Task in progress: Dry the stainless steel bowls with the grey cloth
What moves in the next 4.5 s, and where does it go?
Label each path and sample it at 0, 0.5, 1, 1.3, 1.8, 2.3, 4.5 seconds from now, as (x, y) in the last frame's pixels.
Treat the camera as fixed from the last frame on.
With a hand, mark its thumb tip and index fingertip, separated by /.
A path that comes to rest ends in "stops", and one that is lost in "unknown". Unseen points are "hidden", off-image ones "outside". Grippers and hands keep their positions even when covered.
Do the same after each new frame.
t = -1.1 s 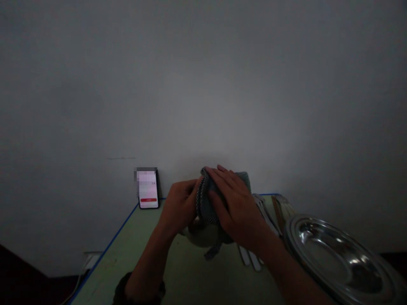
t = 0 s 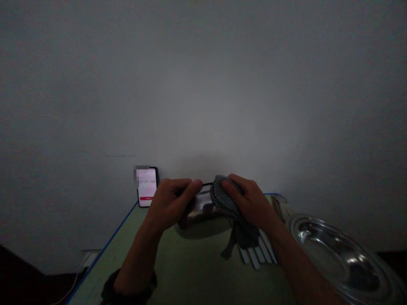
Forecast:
stainless steel bowl: (202, 208) (211, 207) (212, 197) (210, 190) (211, 212) (210, 212) (209, 189)
grey cloth: (230, 208) (253, 207) (252, 199) (254, 202) (246, 198) (256, 205) (252, 201)
left hand: (201, 183)/(186, 206) (190, 175)/(190, 189) (184, 162)/(187, 181) (179, 170)/(185, 178) (195, 172)/(192, 195) unknown
right hand: (220, 182)/(226, 196) (235, 171)/(233, 186) (242, 163)/(230, 169) (240, 166)/(230, 171) (232, 169)/(226, 177) (235, 169)/(224, 174) (241, 165)/(233, 169)

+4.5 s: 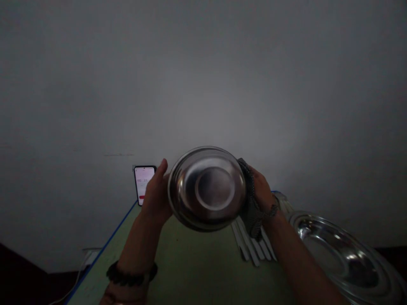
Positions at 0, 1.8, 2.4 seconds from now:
stainless steel bowl: (207, 188) hidden (200, 182)
grey cloth: (251, 199) (221, 177) (231, 168)
right hand: (240, 163)/(231, 168) (213, 188)/(206, 166) (237, 173)/(230, 153)

